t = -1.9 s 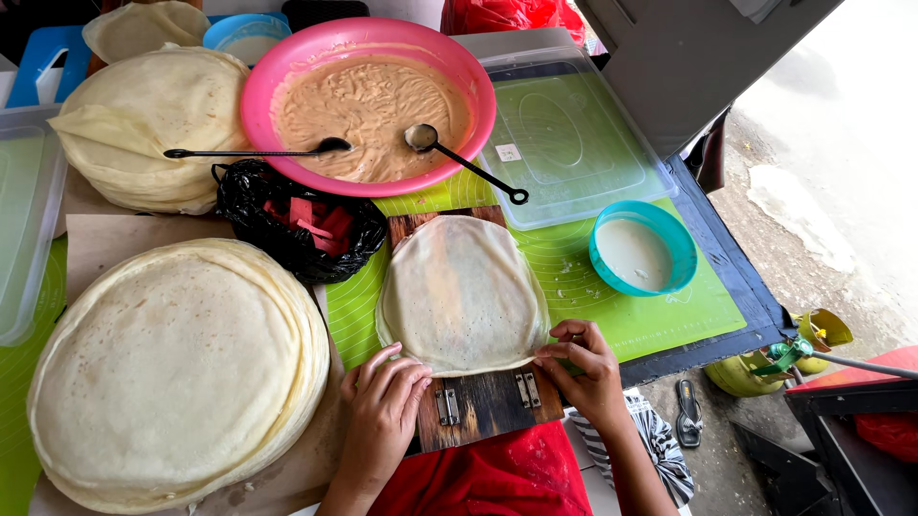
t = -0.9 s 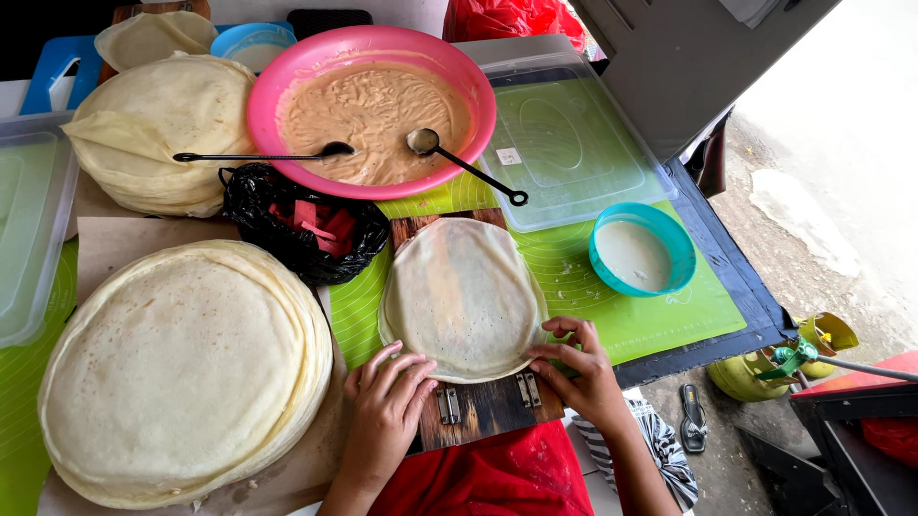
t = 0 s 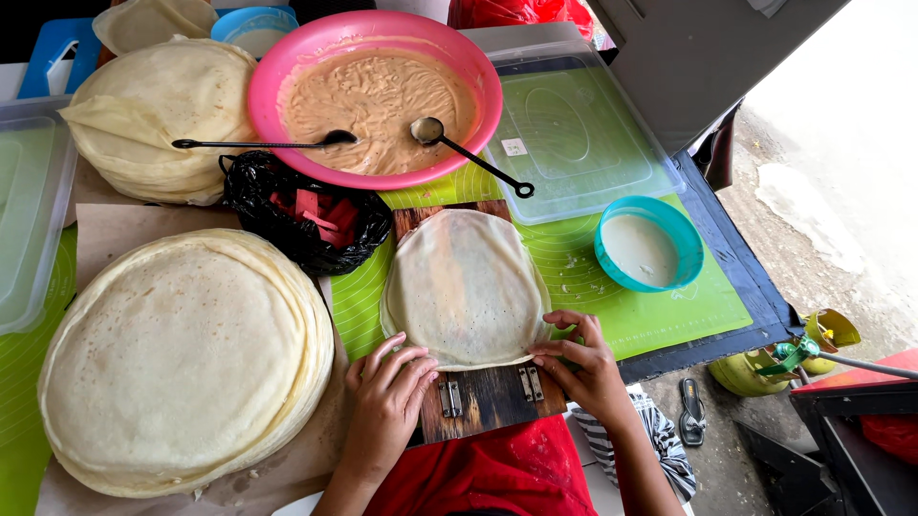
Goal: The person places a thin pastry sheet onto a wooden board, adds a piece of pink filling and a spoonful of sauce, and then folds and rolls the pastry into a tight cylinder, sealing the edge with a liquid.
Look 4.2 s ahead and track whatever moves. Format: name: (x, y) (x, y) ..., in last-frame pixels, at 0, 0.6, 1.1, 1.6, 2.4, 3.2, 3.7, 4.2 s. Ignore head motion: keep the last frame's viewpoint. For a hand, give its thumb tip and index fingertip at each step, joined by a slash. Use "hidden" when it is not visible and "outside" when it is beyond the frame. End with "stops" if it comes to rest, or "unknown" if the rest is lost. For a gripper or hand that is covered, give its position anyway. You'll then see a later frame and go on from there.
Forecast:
left hand: (434, 374)/(436, 366) (436, 339)/(436, 329) (433, 363)/(435, 358) (437, 398)/(443, 375) (420, 395)/(410, 368) (413, 390)/(406, 374) stops
right hand: (540, 357)/(530, 351) (545, 326)/(541, 325) (545, 344)/(540, 344) (545, 368)/(529, 344) (462, 130)/(457, 126) (348, 226)/(316, 215) (351, 242)/(316, 213) (340, 219)/(298, 189)

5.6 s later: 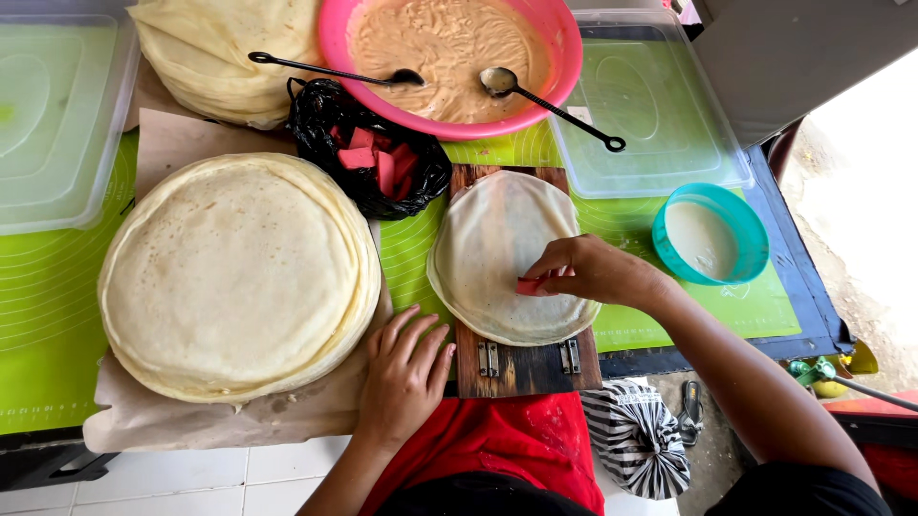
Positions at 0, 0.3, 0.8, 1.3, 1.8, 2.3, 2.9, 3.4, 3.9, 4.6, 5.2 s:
long black spoon with round bowl: (544, 105) (544, 105) (544, 105) (544, 105) (529, 100) (541, 52) (572, 48) (540, 93) (497, 79) (488, 99) (524, 117)
right hand: (543, 291)/(525, 284) (529, 293)/(514, 271) (533, 297)/(518, 275) (545, 236)/(533, 206) (541, 111)/(543, 105) (560, 56)/(546, 56) (612, 42)/(570, 44) (570, 80)/(543, 86) (523, 92)/(510, 86) (513, 98)/(488, 99) (547, 136)/(536, 123)

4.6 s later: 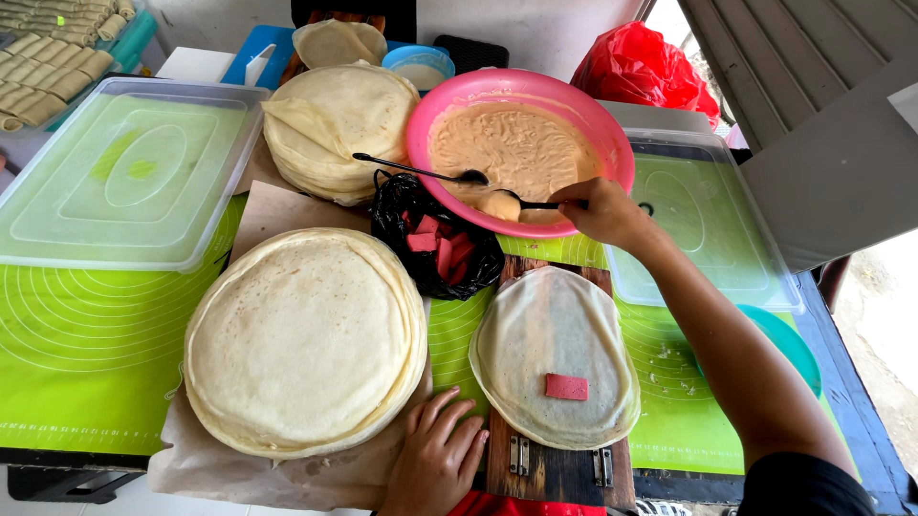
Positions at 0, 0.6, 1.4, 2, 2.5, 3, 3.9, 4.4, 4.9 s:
long black spoon with round bowl: (548, 205) (581, 228) (645, 402) (648, 397) (651, 414) (669, 416) (640, 407) (656, 402) (655, 404)
right hand: (571, 207)/(547, 205) (601, 248)/(591, 234) (675, 406)/(652, 404) (671, 402)/(654, 405) (685, 428)/(666, 422) (695, 433)/(673, 420) (661, 424)/(642, 409) (682, 423)/(658, 408) (680, 428)/(660, 412)

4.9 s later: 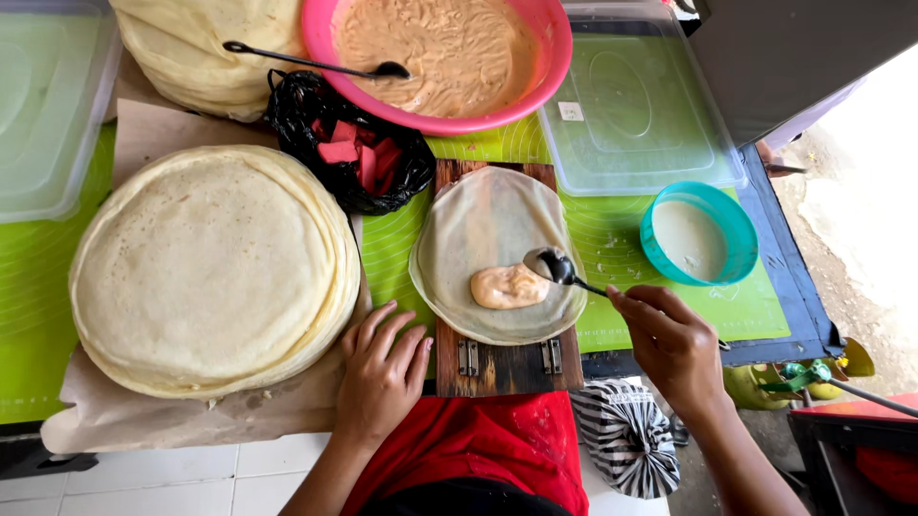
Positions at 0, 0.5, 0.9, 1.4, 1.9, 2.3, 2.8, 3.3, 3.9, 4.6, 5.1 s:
thin round pastry sheet: (496, 255) (496, 255) (496, 255) (496, 255) (496, 255) (522, 292) (506, 291) stops
long black spoon with round bowl: (594, 290) (588, 210) (494, 110) (486, 116) stops
hinged wooden folding board: (502, 280) (502, 280) (502, 280) (502, 280) (486, 304) (503, 306) (497, 310) stops
left hand: (426, 338)/(425, 332) (424, 337)/(422, 332) (421, 341)/(419, 333) (441, 359)/(431, 340) (429, 388)/(411, 353) (488, 411)/(483, 373) (427, 407)/(403, 347) (432, 384)/(426, 357) (494, 257)/(476, 258) (478, 239)/(488, 213) (490, 239)/(485, 198)
right hand: (619, 309)/(599, 296) (601, 237)/(596, 219) (534, 139)/(520, 114) (560, 364)/(562, 338) (549, 405)/(558, 365) (549, 407)/(555, 368) (554, 413)/(566, 369) (561, 417)/(583, 372) (531, 360)/(537, 331) (521, 345)/(517, 336) (523, 353)/(522, 346)

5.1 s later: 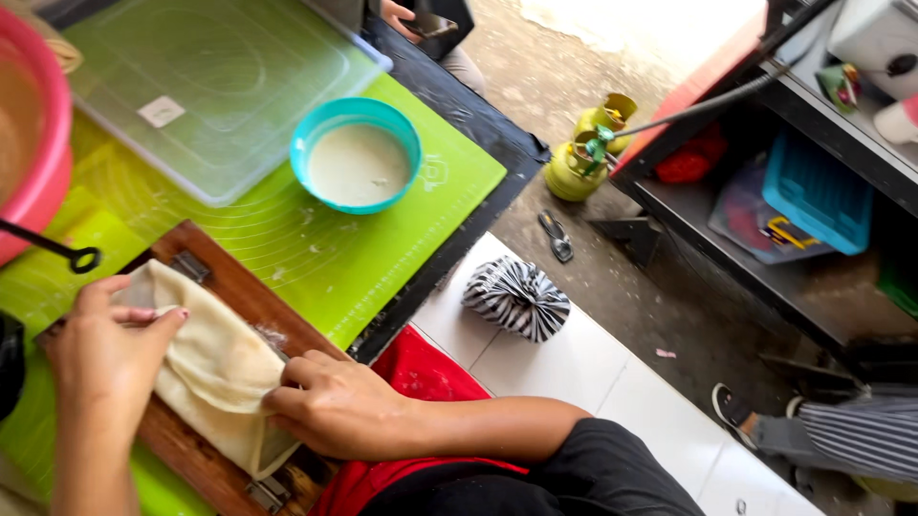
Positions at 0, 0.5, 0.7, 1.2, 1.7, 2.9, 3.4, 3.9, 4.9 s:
thin round pastry sheet: (212, 365) (204, 368) (203, 370) (191, 376) (179, 381) (155, 378) (134, 375) (138, 365) (121, 367)
left hand: (184, 313)/(135, 282) (160, 299)/(112, 267) (161, 319)/(118, 307) (196, 363)/(187, 380) (185, 374)/(178, 371) (233, 451)/(232, 433) (208, 424)/(203, 419) (208, 409)/(199, 411) (193, 408)/(178, 414)
right hand: (274, 412)/(275, 402) (263, 428)/(263, 420) (276, 423)/(258, 399) (272, 422)/(259, 423) (282, 408)/(261, 413) (287, 411)/(273, 398) (235, 383)/(246, 374) (228, 369)/(238, 365) (217, 362)/(206, 372)

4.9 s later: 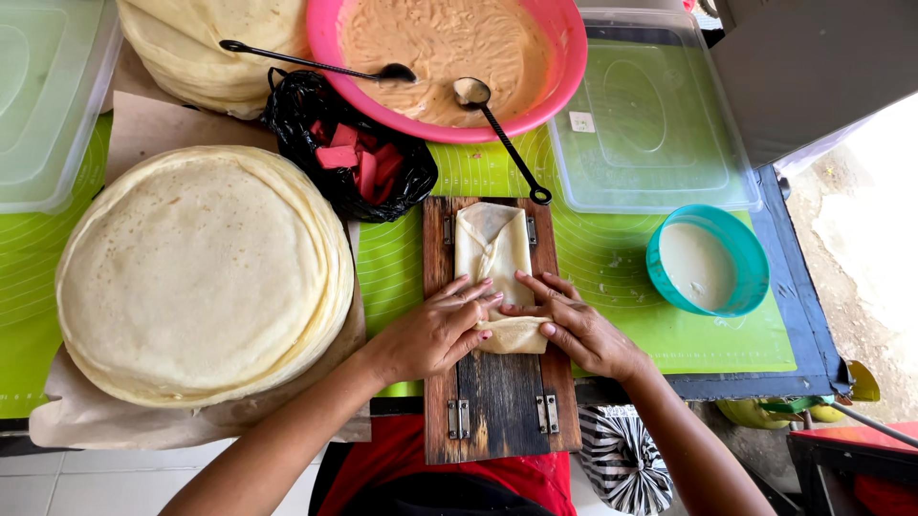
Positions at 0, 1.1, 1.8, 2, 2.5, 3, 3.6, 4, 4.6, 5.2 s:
left hand: (495, 337)/(479, 330) (486, 300)/(478, 312) (488, 341)/(480, 296) (481, 347)/(487, 303) (486, 338)/(486, 309) (490, 323)/(483, 294) (494, 308)/(476, 285) (485, 328)/(477, 301) (482, 341)/(479, 309) (493, 309)/(477, 292)
right hand: (542, 328)/(517, 322) (523, 297)/(533, 297) (501, 337)/(498, 308) (503, 338)/(499, 305) (510, 339)/(506, 307) (517, 314)/(512, 294) (509, 325)/(505, 280) (522, 337)/(530, 295) (516, 341)/(519, 308) (520, 302)/(520, 287)

